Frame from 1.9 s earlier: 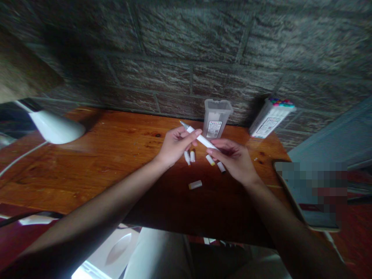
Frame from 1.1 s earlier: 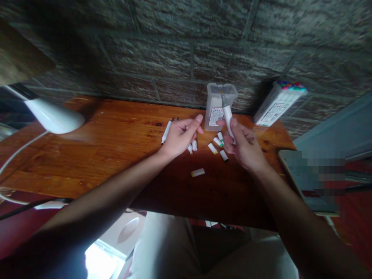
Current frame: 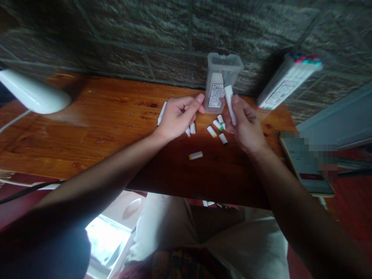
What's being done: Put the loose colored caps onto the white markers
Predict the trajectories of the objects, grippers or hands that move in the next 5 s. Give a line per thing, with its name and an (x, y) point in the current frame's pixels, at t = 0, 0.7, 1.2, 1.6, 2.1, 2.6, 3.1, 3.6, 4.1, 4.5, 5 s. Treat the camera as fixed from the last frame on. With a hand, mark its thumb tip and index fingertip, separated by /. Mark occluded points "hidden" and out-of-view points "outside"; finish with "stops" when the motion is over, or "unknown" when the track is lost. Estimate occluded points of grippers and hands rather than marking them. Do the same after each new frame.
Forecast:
white marker with yellow ends: (230, 105) (226, 128) (229, 135) (232, 137) (240, 128) (238, 118) (220, 128) (223, 123) (213, 130) (223, 128) (221, 129)
white cap with yellow end: (196, 156) (196, 156) (196, 156) (196, 156) (196, 156) (208, 135) (198, 98) (198, 98) (204, 125) (219, 104) (225, 107)
left hand: (206, 96)/(203, 115) (206, 99)/(203, 117) (206, 100)/(202, 119) (205, 102)/(198, 122) (204, 150)/(190, 153) (206, 140)/(205, 141) (198, 99)/(200, 96) (198, 98)/(200, 99) (206, 122)/(204, 125) (182, 74)/(172, 102) (184, 73)/(189, 88)
right hand: (234, 95)/(223, 103) (212, 114)/(212, 121) (215, 110)/(233, 137) (210, 117)/(229, 139) (231, 109)/(244, 128) (247, 93)/(239, 99) (211, 118)/(207, 124) (211, 119)/(208, 122) (203, 131)/(203, 138) (220, 112)/(207, 118) (224, 110)/(213, 122)

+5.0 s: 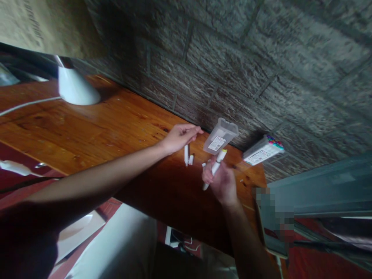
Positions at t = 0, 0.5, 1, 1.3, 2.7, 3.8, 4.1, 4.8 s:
white marker with yellow ends: (214, 170) (221, 173) (221, 171) (229, 159) (247, 137) (227, 138) stops
white cap with yellow end: (221, 156) (234, 166) (238, 162) (248, 163) (265, 148) (234, 128) stops
white dual-tip marker: (170, 138) (170, 138) (170, 138) (170, 138) hidden (168, 139) (180, 129) (203, 153)
white cap with green end: hidden hidden hidden (215, 168) (215, 168) (215, 168) (215, 165) (223, 156)
left hand: (203, 127)/(201, 134) (203, 131)/(196, 139) (203, 131)/(193, 144) (208, 153)/(211, 150) (199, 127)/(191, 139) (174, 137)/(166, 140) (185, 128)/(177, 131) (203, 154)/(201, 151)
right hand: (221, 159)/(211, 164) (245, 159)/(224, 181) (245, 155)/(225, 172) (242, 153)/(233, 164) (270, 145)/(269, 144) (221, 157)/(218, 159) (216, 168)/(217, 170) (220, 160)/(223, 154)

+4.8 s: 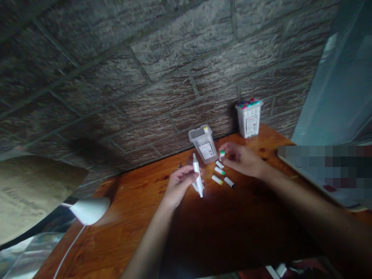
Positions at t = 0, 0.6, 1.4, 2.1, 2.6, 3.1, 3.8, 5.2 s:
white dual-tip marker: (198, 175) (199, 175) (196, 174) (196, 172) (205, 177) (230, 150) (238, 153) (238, 153)
white cap with green end: (222, 156) (228, 160) stops
white cap with dark red end: (220, 164) (220, 164) (224, 147) (234, 156) hidden hidden hidden hidden
white cap with green end: (220, 171) (220, 171) (220, 171) (220, 171) (220, 171) (220, 171) (220, 171) (223, 160)
left hand: (200, 175)/(199, 172) (201, 175)/(201, 173) (197, 171)/(197, 167) (197, 169)/(195, 165) (208, 178)/(205, 175) (204, 170)/(206, 177) (217, 183)/(224, 179) (216, 187)/(219, 182)
right hand: (222, 162)/(219, 156) (220, 161)/(221, 159) (223, 148)/(221, 144) (235, 157)/(233, 155) (212, 161)/(212, 167) (227, 135)/(227, 148) (230, 153)/(232, 153) (230, 155)/(232, 159)

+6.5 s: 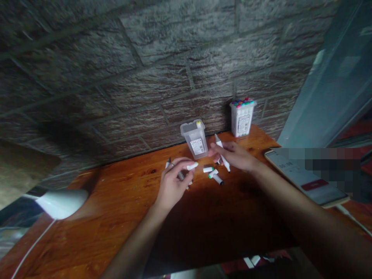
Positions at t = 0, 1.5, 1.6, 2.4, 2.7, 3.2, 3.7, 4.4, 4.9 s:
white dual-tip marker: (223, 153) (220, 145) (219, 147) (213, 155) (210, 158) (225, 140) (217, 147) (211, 152) (221, 141)
left hand: (193, 170)/(196, 165) (191, 167)/(190, 161) (191, 167)/(190, 161) (193, 167)/(191, 162) (193, 167)/(192, 162) (191, 166)/(188, 160) (191, 166)/(189, 162) (193, 168)/(192, 163) (192, 167)/(189, 158)
right hand: (210, 143)/(210, 155) (207, 151)/(205, 149) (205, 153)/(204, 151) (201, 161)/(197, 157) (202, 160)/(198, 157) (212, 142)/(212, 140) (204, 151)/(205, 149) (200, 158)/(198, 156) (210, 141)/(211, 140)

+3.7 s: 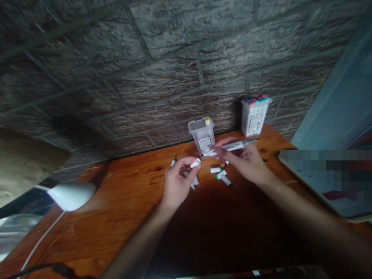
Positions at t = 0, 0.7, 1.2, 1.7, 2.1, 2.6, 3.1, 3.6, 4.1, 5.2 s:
white dual-tip marker: (229, 148) (222, 153) (233, 142) (225, 147) (228, 145) (224, 149) (219, 156) (215, 155) (211, 158) (206, 158)
white cap with yellow end: (195, 163) (197, 165) (196, 163) (198, 165) (199, 164) (199, 166) (200, 168) (197, 166) (191, 164) (187, 163)
left hand: (199, 167)/(197, 162) (201, 168)/(199, 163) (200, 167)/(197, 158) (202, 169)/(201, 161) (203, 169)/(201, 161) (204, 170)/(201, 161) (204, 172)/(204, 164) (202, 169)/(201, 162) (198, 165)/(198, 161) (195, 161)/(194, 163)
right hand: (215, 151)/(215, 150) (210, 159)/(207, 156) (221, 141)/(221, 141) (213, 148)/(215, 150) (215, 146)/(216, 149) (212, 150)/(214, 151) (209, 157)/(210, 160) (214, 147)/(216, 156) (211, 158)/(206, 157) (212, 154)/(212, 158)

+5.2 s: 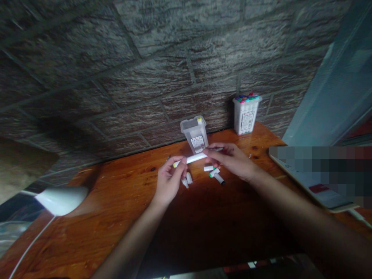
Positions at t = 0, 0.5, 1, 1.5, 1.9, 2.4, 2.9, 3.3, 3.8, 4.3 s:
white dual-tip marker: (198, 157) (196, 167) (197, 171) (197, 173) (197, 173) (198, 169) (198, 165) (192, 160) stops
white cap with yellow end: (179, 163) (177, 167) (182, 170) (181, 170) (181, 170) (182, 169) (181, 167) (176, 165) stops
left hand: (187, 160)/(187, 162) (187, 160)/(187, 169) (193, 165)/(191, 172) (192, 164)/(191, 172) (192, 164)/(190, 173) (194, 165)/(193, 170) (192, 164)/(192, 165) (187, 158)/(187, 163) (187, 159)/(187, 164) (189, 161)/(189, 164)
right hand: (203, 153)/(204, 157) (198, 163)/(205, 175) (197, 174)/(201, 180) (196, 175)/(199, 183) (196, 175)/(200, 180) (197, 171)/(197, 174) (199, 160)/(198, 167) (212, 144)/(191, 178) (194, 165)/(193, 174) (193, 166)/(198, 178)

